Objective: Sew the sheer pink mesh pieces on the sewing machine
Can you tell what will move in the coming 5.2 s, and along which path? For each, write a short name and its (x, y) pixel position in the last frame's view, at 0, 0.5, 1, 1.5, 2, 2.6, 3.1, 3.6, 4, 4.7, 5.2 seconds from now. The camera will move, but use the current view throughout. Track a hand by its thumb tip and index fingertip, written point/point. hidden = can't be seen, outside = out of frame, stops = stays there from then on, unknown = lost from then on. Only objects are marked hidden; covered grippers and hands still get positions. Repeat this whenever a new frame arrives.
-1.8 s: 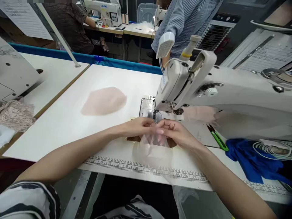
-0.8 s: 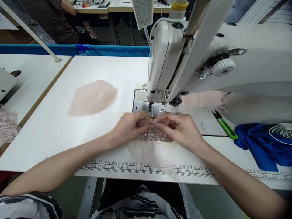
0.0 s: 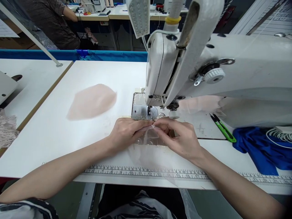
sheer pink mesh piece: (153, 148) (152, 150) (149, 149) (156, 147) (152, 142) (155, 139) (155, 138) (155, 136) (151, 134) (153, 121) (153, 128)
left hand: (150, 126)/(152, 124) (150, 127)/(148, 126) (147, 131)/(145, 127) (153, 138)/(152, 128) (151, 131)/(151, 122) (155, 132)/(151, 118) (155, 131)/(152, 117) (153, 128)/(151, 115) (143, 142)/(143, 135) (145, 123)/(150, 125) (147, 133)/(150, 135)
right hand: (157, 128)/(153, 125) (157, 130)/(151, 127) (152, 126)/(151, 128) (153, 121)/(150, 120) (160, 124)/(152, 119) (162, 123)/(153, 116) (161, 122)/(153, 115) (160, 120)/(153, 113) (157, 147)/(157, 143) (163, 121)/(157, 120) (162, 131)/(158, 137)

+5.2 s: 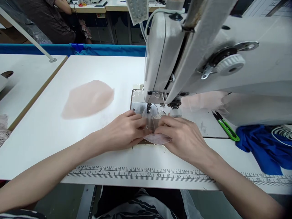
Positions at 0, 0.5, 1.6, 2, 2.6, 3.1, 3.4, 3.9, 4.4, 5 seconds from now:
sheer pink mesh piece: (152, 127) (151, 125) (152, 118) (153, 115) (150, 121) (150, 117) (150, 114) (148, 114) (148, 112) (148, 109)
left hand: (146, 132)/(150, 134) (142, 133)/(151, 129) (142, 118)/(147, 116) (144, 116)/(148, 118) (146, 128)/(149, 125) (144, 124)/(151, 121) (144, 120)/(150, 117) (144, 123)/(150, 119) (143, 119)/(150, 116) (144, 116)/(150, 113)
right hand: (162, 130)/(158, 136) (159, 132)/(155, 135) (157, 120)/(152, 118) (156, 115)/(153, 119) (156, 126)/(152, 129) (156, 122)/(151, 124) (155, 119)/(150, 117) (156, 121)/(150, 117) (156, 119)/(151, 114) (156, 117)/(151, 112)

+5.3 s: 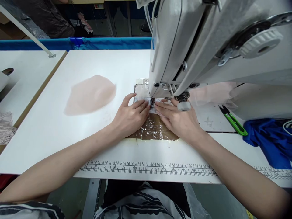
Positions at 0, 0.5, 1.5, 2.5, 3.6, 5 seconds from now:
sheer pink mesh piece: (152, 103) (151, 105) (155, 119) (154, 118) (153, 119) (151, 110)
left hand: (148, 111)/(153, 107) (152, 115)/(142, 112) (153, 122)/(155, 110) (153, 122)/(154, 109) (149, 121)/(151, 115) (148, 118)/(151, 112)
right hand: (160, 111)/(155, 106) (166, 112)/(156, 108) (160, 113)/(156, 107) (159, 114)/(157, 106) (162, 122)/(155, 124) (159, 119)/(154, 117)

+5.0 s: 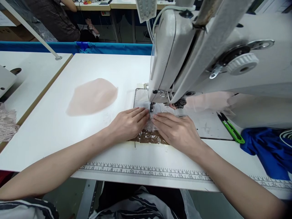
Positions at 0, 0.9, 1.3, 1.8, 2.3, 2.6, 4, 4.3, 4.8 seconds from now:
sheer pink mesh piece: (150, 114) (148, 106) (146, 102) (143, 98) (140, 113) (142, 125) (138, 131) (133, 135) (135, 135)
left hand: (147, 122)/(150, 115) (150, 125)/(148, 115) (150, 121)/(148, 109) (149, 117)/(147, 102) (141, 113)/(140, 111) (139, 121)/(133, 122) (140, 106)/(138, 110) (144, 109)/(140, 114) (142, 124)/(146, 120)
right hand: (157, 124)/(152, 121) (162, 122)/(154, 118) (163, 118)/(153, 113) (164, 119)/(155, 115) (163, 128)/(157, 133) (155, 136)/(145, 133) (142, 215)/outside (149, 136)/(152, 116) (142, 134)/(143, 127)

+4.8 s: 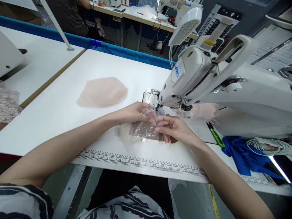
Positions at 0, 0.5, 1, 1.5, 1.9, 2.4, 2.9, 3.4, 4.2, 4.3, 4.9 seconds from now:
sheer pink mesh piece: (146, 130) (160, 135) (164, 134) (165, 141) (165, 142) (164, 138) (164, 139) (166, 136) (165, 138) (166, 137) (164, 132)
left hand: (154, 121)/(157, 118) (155, 123)/(158, 120) (154, 127)/(157, 122) (159, 130)/(159, 129) (162, 128)/(162, 131) (160, 123)/(160, 124) (163, 123)/(161, 123) (163, 124)/(166, 122) (157, 125)/(160, 121) (158, 126)/(161, 125) (157, 124)/(163, 121)
right hand: (154, 129)/(152, 125) (169, 127)/(165, 121) (168, 126)/(172, 129) (161, 127)/(161, 128) (163, 126)/(162, 128) (165, 126)/(164, 126) (165, 127)/(163, 125) (169, 132)/(164, 133) (164, 120)/(159, 121) (164, 119)/(159, 120) (164, 120)/(160, 113)

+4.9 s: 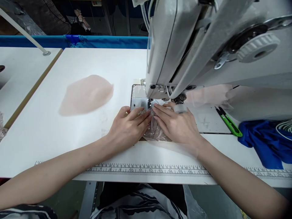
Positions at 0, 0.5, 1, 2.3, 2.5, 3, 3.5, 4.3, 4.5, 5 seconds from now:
sheer pink mesh piece: (158, 130) (157, 129) (156, 126) (156, 116) (156, 114) (155, 117) (152, 120) (152, 115) stops
left hand: (148, 123)/(155, 117) (149, 122)/(152, 116) (149, 121)/(152, 114) (147, 115)/(151, 115) (146, 113)/(151, 113) (148, 118)/(149, 122) (143, 123)/(152, 120) (145, 119)/(151, 116) (144, 122)/(150, 116) (143, 119)/(148, 114)
right hand: (157, 116)/(153, 108) (157, 114)/(153, 106) (158, 114)/(154, 106) (156, 125)/(155, 119) (159, 117)/(153, 113) (158, 119)/(154, 118) (159, 123)/(154, 124) (158, 119)/(152, 113) (158, 121)/(152, 116) (157, 120)/(152, 114)

